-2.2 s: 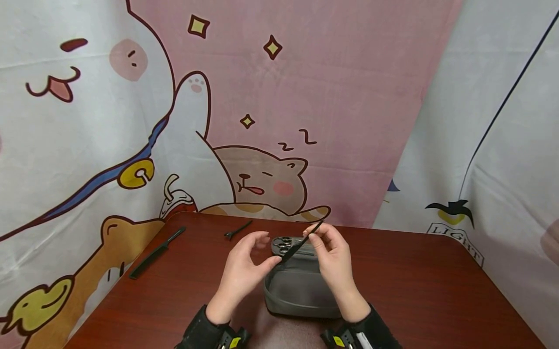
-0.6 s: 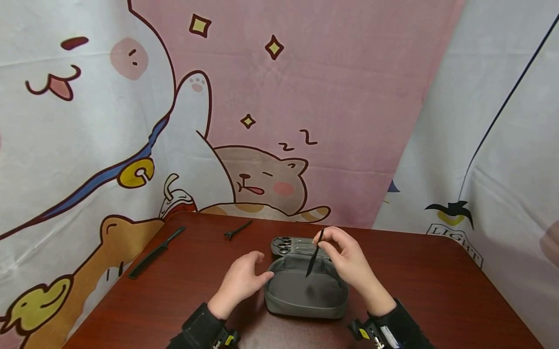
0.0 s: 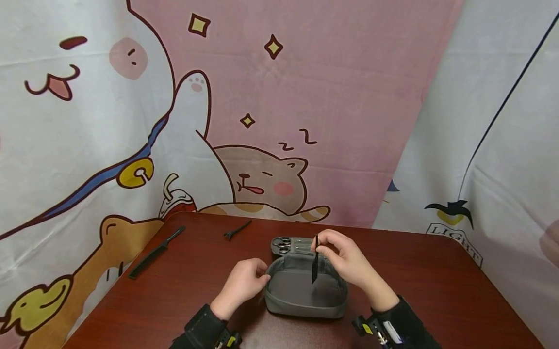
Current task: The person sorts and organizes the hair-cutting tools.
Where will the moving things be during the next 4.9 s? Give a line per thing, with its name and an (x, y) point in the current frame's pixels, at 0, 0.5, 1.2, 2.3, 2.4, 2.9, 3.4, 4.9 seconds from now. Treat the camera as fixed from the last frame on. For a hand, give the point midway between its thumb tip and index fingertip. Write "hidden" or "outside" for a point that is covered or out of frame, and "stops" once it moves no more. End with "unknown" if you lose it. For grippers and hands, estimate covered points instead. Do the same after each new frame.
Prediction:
black rat-tail comb: (316, 259) (316, 268) (316, 276) (310, 283) (310, 283) (308, 284) (304, 290) (305, 295)
right hand: (317, 251) (313, 263) (307, 273) (297, 281) (297, 281) (294, 281) (290, 290) (290, 291)

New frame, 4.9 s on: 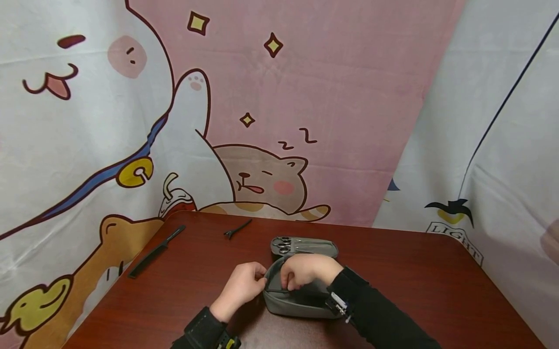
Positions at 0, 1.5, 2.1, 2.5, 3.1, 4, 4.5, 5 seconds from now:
left hand: (269, 280) (269, 281) (269, 281) (269, 281) (269, 281) (244, 269) (220, 254) (196, 246)
right hand: (290, 290) (313, 258) (332, 260) (337, 266) (340, 274) stops

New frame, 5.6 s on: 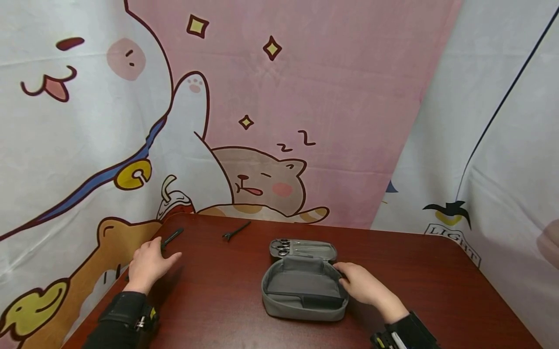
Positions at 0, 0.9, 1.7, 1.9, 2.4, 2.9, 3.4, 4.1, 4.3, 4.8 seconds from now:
wide black handled comb: (162, 247) (156, 252) (155, 253) (155, 253) (155, 253) (155, 254) (157, 253) (174, 242) (180, 240) (195, 235)
left hand: (170, 249) (150, 256) (144, 262) (145, 263) (146, 265) (149, 265) (151, 264) (170, 252) (177, 250) (193, 245)

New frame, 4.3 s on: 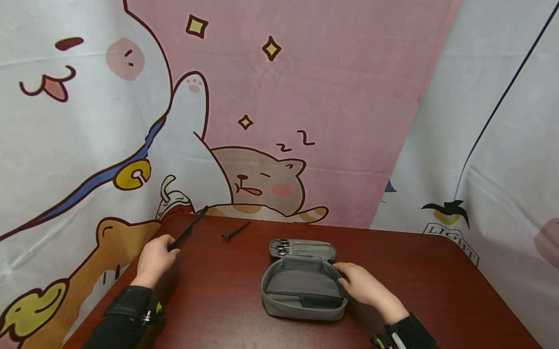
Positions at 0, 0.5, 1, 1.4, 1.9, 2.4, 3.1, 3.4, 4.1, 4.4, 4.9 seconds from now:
wide black handled comb: (180, 239) (195, 234) (210, 231) (227, 230) (248, 236) (274, 246) (296, 254) (300, 257) (313, 254) (319, 250) (321, 251)
left hand: (177, 250) (193, 245) (208, 245) (224, 246) (244, 250) (269, 262) (285, 272) (289, 275) (289, 266) (285, 263) (279, 261)
right hand: (338, 276) (337, 270) (334, 256) (331, 250) (323, 246) (316, 243) (316, 238) (318, 240) (332, 236) stops

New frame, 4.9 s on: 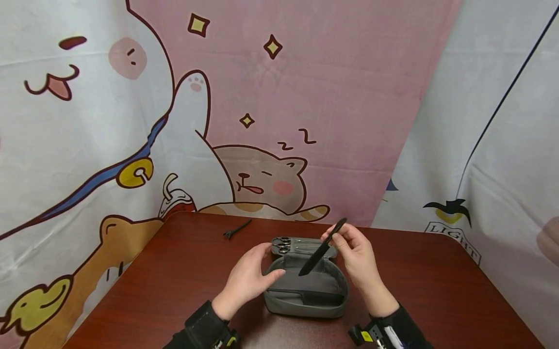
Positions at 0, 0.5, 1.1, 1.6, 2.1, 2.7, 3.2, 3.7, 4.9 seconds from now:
wide black handled comb: (322, 249) (322, 251) (318, 259) (313, 265) (311, 272) (310, 274) (309, 274) (308, 272) (306, 264)
left hand: (280, 259) (276, 263) (273, 265) (271, 270) (271, 273) (270, 273) (270, 273) (270, 273) (283, 242)
right hand: (334, 234) (326, 238) (312, 251) (303, 258) (297, 266) (296, 269) (295, 269) (292, 265) (292, 252)

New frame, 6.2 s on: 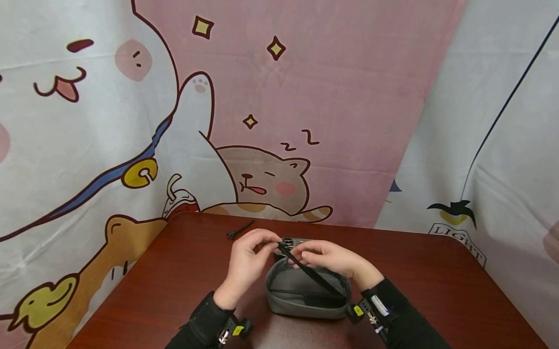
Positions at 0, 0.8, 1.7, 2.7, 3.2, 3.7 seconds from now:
wide black handled comb: (308, 270) (310, 273) (310, 261) (309, 270) (308, 272) (306, 283)
left hand: (282, 244) (282, 251) (275, 241) (276, 268) (275, 273) (272, 273)
right hand: (299, 256) (302, 269) (306, 255) (305, 270) (305, 274) (303, 282)

